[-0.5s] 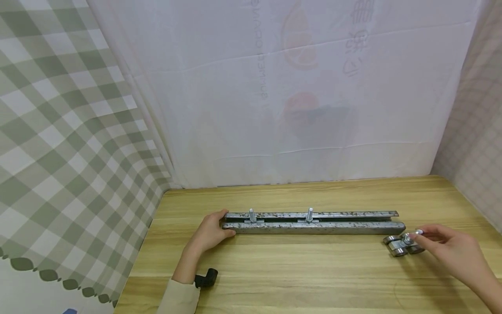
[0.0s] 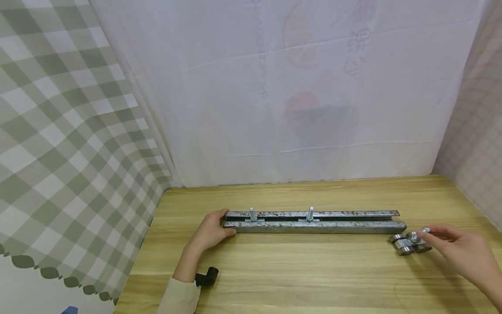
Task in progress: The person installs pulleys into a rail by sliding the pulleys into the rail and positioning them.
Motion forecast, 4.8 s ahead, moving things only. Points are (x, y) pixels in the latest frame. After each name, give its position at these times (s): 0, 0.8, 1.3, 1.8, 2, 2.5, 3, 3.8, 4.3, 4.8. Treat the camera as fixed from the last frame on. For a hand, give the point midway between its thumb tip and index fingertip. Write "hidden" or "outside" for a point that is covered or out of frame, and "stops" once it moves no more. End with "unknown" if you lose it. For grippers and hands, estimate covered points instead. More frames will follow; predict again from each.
silver four-wheel pulley with bolt: (410, 242) (419, 241) (423, 239) (425, 235) (424, 233) (421, 227) (418, 223) (411, 221) (406, 221) (400, 220)
right hand: (431, 234) (441, 229) (448, 225) (446, 221) (446, 219) (442, 214) (439, 212) (429, 211) (423, 211) (417, 210)

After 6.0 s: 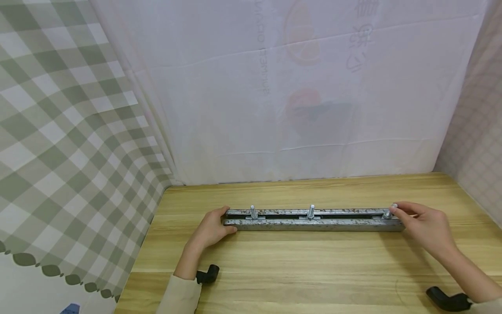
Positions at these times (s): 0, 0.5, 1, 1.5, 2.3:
silver four-wheel pulley with bolt: (386, 216) (381, 216) (377, 216) (374, 216) hidden
right hand: (402, 208) (396, 208) (391, 208) (388, 209) unknown

